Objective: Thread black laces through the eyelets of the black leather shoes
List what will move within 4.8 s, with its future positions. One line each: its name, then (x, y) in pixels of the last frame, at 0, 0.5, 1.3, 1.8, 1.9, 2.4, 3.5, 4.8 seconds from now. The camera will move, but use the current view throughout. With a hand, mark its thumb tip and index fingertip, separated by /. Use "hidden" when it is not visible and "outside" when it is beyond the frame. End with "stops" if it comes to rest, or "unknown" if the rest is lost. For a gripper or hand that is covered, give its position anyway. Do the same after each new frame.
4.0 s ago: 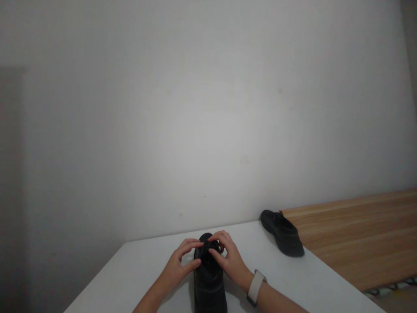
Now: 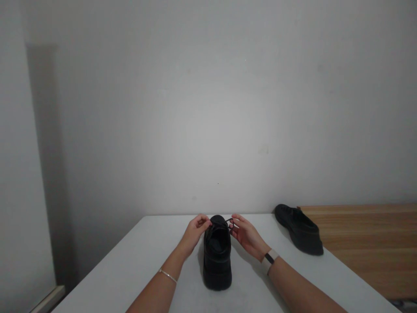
left hand: (212, 222)/(210, 224) (207, 215)/(206, 217) (202, 212)/(207, 218) (212, 224)/(209, 227) (212, 224)/(210, 228) (213, 223)/(211, 230) (211, 221)/(208, 225) (204, 216)/(202, 215)
right hand: (233, 220)/(233, 218) (229, 223)/(230, 227) (234, 214)/(235, 234) (227, 224)/(228, 226) (227, 225)/(229, 228) (226, 224)/(227, 229) (228, 220)/(230, 224) (234, 219)/(235, 219)

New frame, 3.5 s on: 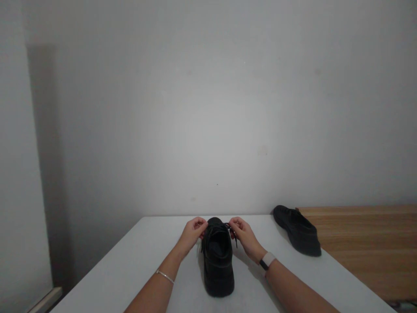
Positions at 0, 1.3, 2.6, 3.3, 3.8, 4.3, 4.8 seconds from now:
left hand: (210, 223)/(207, 227) (204, 218)/(202, 216) (202, 217)/(204, 222) (212, 226)/(209, 227) (213, 226)/(211, 229) (212, 227)/(209, 229) (210, 222)/(207, 227)
right hand: (228, 221)/(229, 226) (233, 220)/(235, 220) (237, 217)/(234, 224) (226, 226)/(226, 228) (226, 227)/(228, 231) (227, 225)/(228, 228) (228, 223)/(231, 227)

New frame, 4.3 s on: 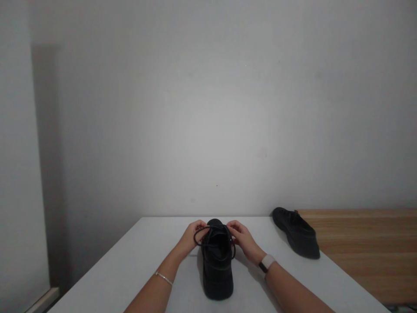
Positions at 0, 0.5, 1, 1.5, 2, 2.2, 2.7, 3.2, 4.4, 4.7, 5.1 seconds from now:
left hand: (212, 228)/(209, 230) (210, 224)/(206, 228) (209, 228)/(205, 224) (208, 222)/(206, 227) (207, 230)/(206, 223) (208, 232)/(208, 229) (206, 230)/(206, 232) (191, 216)/(192, 216) (199, 220)/(198, 221) (207, 223)/(206, 226) (210, 228)/(209, 229)
right hand: (226, 226)/(228, 229) (227, 225)/(230, 229) (229, 226)/(229, 226) (231, 222)/(231, 229) (231, 229)/(234, 224) (233, 227)/(237, 223) (228, 227)/(230, 229) (232, 224)/(233, 228) (235, 226)/(231, 228) (232, 229)/(227, 227) (226, 229)/(224, 228)

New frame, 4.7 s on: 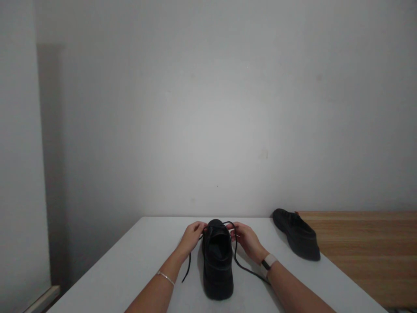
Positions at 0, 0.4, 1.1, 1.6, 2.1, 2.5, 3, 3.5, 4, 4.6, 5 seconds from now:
black shoelace: (218, 228) (218, 228) (218, 228) (218, 226) (214, 222) (215, 217) (220, 222) (203, 227) (201, 247) (191, 231) (160, 247)
left hand: (207, 224)/(207, 226) (210, 228)/(210, 230) (211, 225)/(209, 227) (210, 226)/(208, 223) (196, 221)/(197, 218) (193, 215)/(191, 215) (184, 211)/(200, 224) (179, 205)/(182, 204) (206, 221)/(204, 226) (195, 207)/(198, 213) (168, 212)/(166, 219)
right hand: (233, 230)/(227, 227) (227, 229)/(224, 228) (225, 225)/(226, 230) (229, 222)/(229, 226) (230, 225)/(230, 225) (242, 216)/(240, 219) (262, 213)/(252, 216) (251, 212)/(250, 213) (233, 206)/(233, 206) (210, 203)/(209, 203) (211, 223)/(201, 211)

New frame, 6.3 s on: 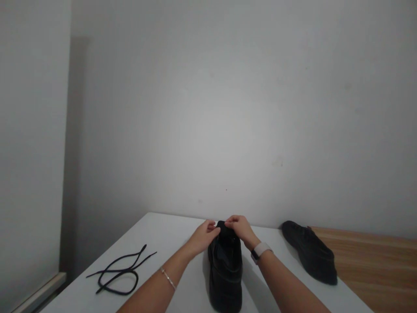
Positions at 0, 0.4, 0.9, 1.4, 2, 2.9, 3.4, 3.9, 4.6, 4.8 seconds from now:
black leather shoe: (225, 270) (226, 269) (226, 273) (227, 274) (226, 273) (220, 279) (222, 273) (223, 268) (225, 264) (212, 263)
gray insole: hidden hidden hidden hidden hidden (224, 246) hidden hidden (129, 287) (129, 287)
left hand: (219, 230)/(217, 227) (220, 227)/(220, 233) (220, 227)/(220, 232) (219, 228)/(221, 231) (219, 228)/(221, 233) (221, 229)/(220, 236) unknown
right hand: (225, 224)/(225, 226) (231, 220)/(229, 218) (234, 263)/(230, 265) (231, 262)/(226, 267) (225, 238)/(218, 238) (234, 223)/(226, 227) unknown

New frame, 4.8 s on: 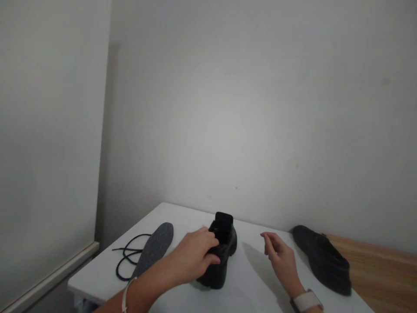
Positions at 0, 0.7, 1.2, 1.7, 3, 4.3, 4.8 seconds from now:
black leather shoe: (220, 250) (154, 212) (158, 211) (155, 214) stops
black leather shoe: (324, 259) (324, 259) (324, 259) (320, 256) (230, 257) (234, 268) (234, 266)
left hand: (218, 259)/(214, 260) (151, 218)/(149, 220) (152, 217)/(159, 209) (219, 233)/(222, 236) (232, 242)/(235, 239) (237, 235)/(235, 241) (236, 239)/(235, 240)
right hand: (263, 237)/(261, 238) (261, 238)/(257, 240) (290, 249)/(287, 246) (317, 255)/(323, 254) (226, 264)/(227, 269) (235, 242)/(230, 241) (237, 242)/(237, 246)

